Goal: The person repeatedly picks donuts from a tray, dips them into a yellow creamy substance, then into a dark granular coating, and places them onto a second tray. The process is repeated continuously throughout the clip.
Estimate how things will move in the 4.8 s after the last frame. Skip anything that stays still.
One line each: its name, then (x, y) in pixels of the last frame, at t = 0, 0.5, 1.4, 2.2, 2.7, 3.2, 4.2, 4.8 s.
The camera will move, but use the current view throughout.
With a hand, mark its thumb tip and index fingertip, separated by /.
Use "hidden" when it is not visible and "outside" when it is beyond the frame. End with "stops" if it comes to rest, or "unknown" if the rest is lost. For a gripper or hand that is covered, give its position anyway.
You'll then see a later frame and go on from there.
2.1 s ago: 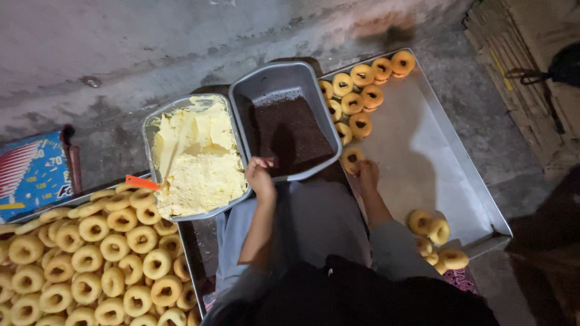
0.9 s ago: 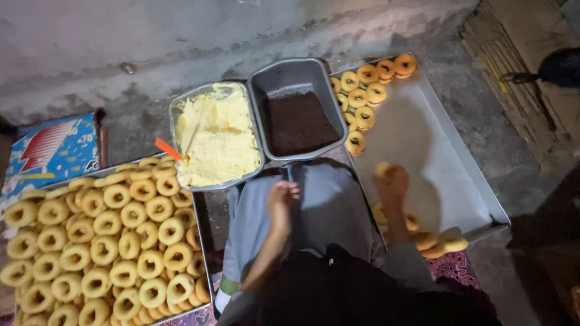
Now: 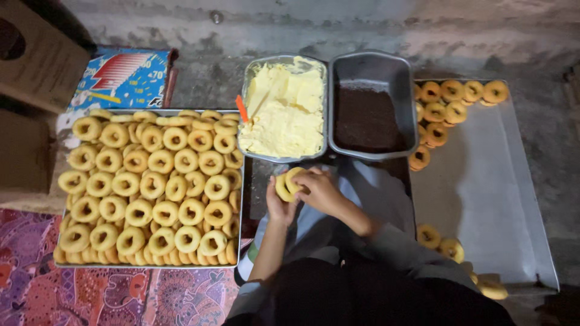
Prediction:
golden ring donut: (296, 180) (298, 134) (280, 173) (376, 134) (386, 135) (362, 130) (437, 156) (437, 156)
golden ring donut: (284, 187) (273, 184) (276, 180) (347, 146) (350, 130) (361, 133) (439, 156) hidden
left hand: (270, 178)/(287, 171) (252, 176)/(271, 169) (261, 173)/(274, 165) (351, 142)/(350, 147) (350, 123)/(353, 124) (358, 126)/(367, 124) (313, 166)/(315, 167) (308, 170)/(315, 175)
right hand: (298, 196)/(295, 181) (287, 145)/(283, 136) (284, 184)/(279, 176) (387, 124)/(384, 121) (408, 122)/(405, 116) (387, 116)/(390, 109) (451, 174)/(467, 178) (430, 231)/(448, 228)

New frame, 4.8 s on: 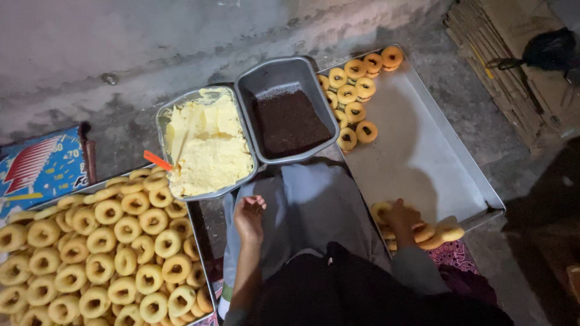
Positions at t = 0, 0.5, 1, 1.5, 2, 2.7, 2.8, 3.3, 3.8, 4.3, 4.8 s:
golden ring donut: hidden (302, 193) (233, 239) (195, 253) (204, 190) (207, 189) (206, 196) (205, 197) (211, 195) (221, 220) (248, 217)
golden ring donut: hidden (282, 203) (240, 240) (199, 256) (197, 249) (210, 225) (210, 226) (212, 227) (211, 233) (225, 228) (234, 224)
left hand: (241, 201)/(250, 204) (275, 210)/(277, 200) (223, 231)/(237, 220) (184, 251)/(193, 235) (181, 249)/(190, 240) (192, 235)/(206, 220) (192, 235)/(205, 220) (195, 235)/(207, 222) (194, 240)/(206, 227) (209, 230)/(221, 218) (236, 235)/(239, 232)
right hand: (380, 208)/(395, 198) (306, 194)/(304, 177) (241, 233)/(234, 231) (210, 258)/(200, 253) (212, 198)/(202, 198) (213, 200)/(204, 198) (211, 206)/(203, 204) (208, 210)/(201, 204) (212, 204)/(204, 201) (236, 229)/(224, 221) (252, 216)/(250, 204)

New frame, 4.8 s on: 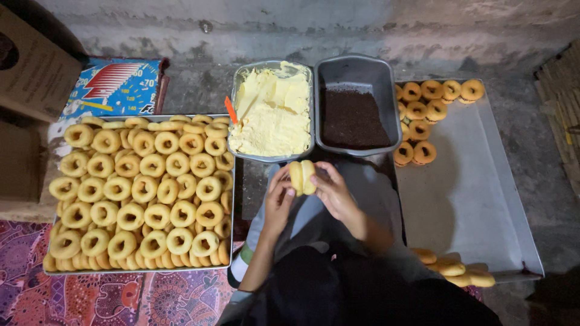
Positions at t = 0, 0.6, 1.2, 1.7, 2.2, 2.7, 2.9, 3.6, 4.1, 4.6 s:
golden ring donut: (308, 177) (250, 177) (272, 165) (360, 126) (373, 117) (368, 125) (423, 122) (452, 105) stops
golden ring donut: (295, 178) (242, 186) (269, 174) (341, 131) (348, 119) (368, 123) (423, 119) (456, 104) hidden hidden
left hand: (294, 189)/(296, 188) (235, 193)/(242, 181) (261, 172)/(270, 165) (339, 133)/(339, 133) (336, 120)/(344, 117) (355, 124)/(361, 125) (372, 147)/(373, 144) (388, 179)/(388, 172) (383, 183)/(383, 174) (376, 188)/(373, 180)
right hand: (314, 177)/(313, 167) (256, 186)/(251, 174) (281, 169)/(274, 160) (370, 119)/(370, 117) (382, 115)/(384, 103) (388, 116)/(383, 113) (441, 116)/(434, 114) (454, 101)/(453, 108) (461, 242)/(474, 251) (458, 220)/(471, 223)

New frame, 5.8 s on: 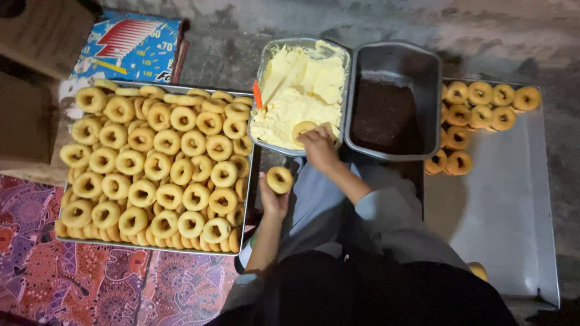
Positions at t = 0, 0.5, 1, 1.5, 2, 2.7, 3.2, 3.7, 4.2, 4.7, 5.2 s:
golden ring donut: (305, 134) (351, 143) (347, 147) (306, 137) (306, 135) (340, 137) (412, 127) (420, 111) (426, 129) (530, 159) (541, 111)
golden ring donut: (279, 179) (298, 158) (323, 166) (278, 169) (276, 168) (328, 158) (387, 124) (381, 120) (416, 130) (525, 163) (538, 115)
left hand: (260, 175)/(276, 169) (306, 168)/(299, 162) (313, 166)/(321, 157) (260, 175)/(271, 163) (257, 175)/(270, 163) (315, 158)/(325, 153) (383, 133)/(385, 124) (367, 123)/(377, 119) (399, 130)/(406, 129) (427, 190)/(425, 187) (434, 189)/(429, 187)
right hand: (307, 146)/(297, 140) (353, 151)/(357, 141) (347, 162)/(352, 149) (304, 147)/(298, 139) (306, 146)/(300, 138) (345, 151)/(344, 144) (427, 132)/(424, 126) (419, 126)/(424, 113) (444, 133)/(432, 127) (543, 156)/(539, 155) (550, 108)/(552, 108)

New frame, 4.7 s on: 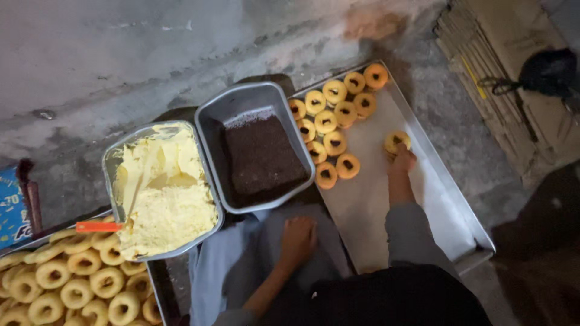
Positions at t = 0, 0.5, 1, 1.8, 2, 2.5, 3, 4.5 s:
golden ring donut: (397, 142) (388, 95) stops
golden ring donut: (395, 149) (386, 98) hidden hidden hidden hidden hidden hidden
golden ring donut: hidden hidden hidden hidden hidden (370, 231) (362, 217) (164, 250)
left hand: (316, 228)/(314, 225) (322, 223)/(318, 223) (321, 222)/(317, 224) (308, 236)/(308, 234) (306, 235)/(308, 234) (309, 242)/(311, 238) (314, 238)/(313, 229) (144, 291)/(164, 272)
right hand: (403, 137)/(402, 136) (390, 89)/(393, 88) (402, 185)/(410, 180) (367, 243)/(380, 229) (354, 215)/(358, 203) (366, 229)/(378, 220) (360, 216)/(378, 208) (171, 267)/(161, 260)

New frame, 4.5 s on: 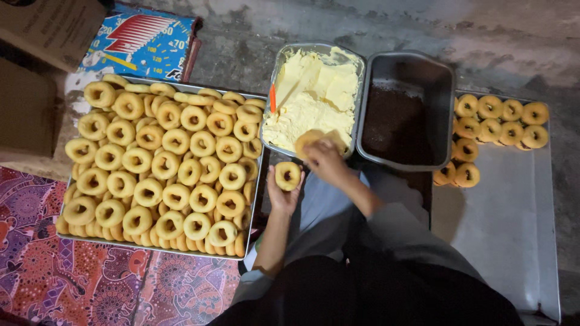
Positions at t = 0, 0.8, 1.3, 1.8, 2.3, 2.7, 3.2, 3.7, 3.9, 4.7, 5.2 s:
golden ring donut: (311, 144) (295, 164) (295, 164) (317, 157) (405, 129) (436, 128) (430, 117) (439, 126) (471, 138) (494, 148) (494, 148)
golden ring donut: (288, 176) (287, 177) (287, 173) (310, 175) (355, 160) (396, 141) (400, 128) (429, 128) (462, 138) (489, 152) hidden
left hand: (268, 168)/(287, 164) (269, 170)/(288, 162) (275, 169)/(287, 160) (299, 172)/(308, 165) (342, 157)/(352, 152) (396, 139)/(395, 136) (392, 125)/(402, 124) (416, 126)/(424, 127) (420, 133)/(418, 123) (349, 167)/(352, 165) (353, 166)/(356, 165)
right hand: (306, 161)/(305, 151) (290, 175)/(290, 165) (295, 174)/(295, 164) (313, 170)/(313, 159) (398, 132)/(402, 131) (451, 127)/(445, 124) (433, 124)/(437, 115) (458, 129)/(445, 123) (488, 145)/(478, 136) (497, 164)/(501, 169) (456, 265)/(472, 264)

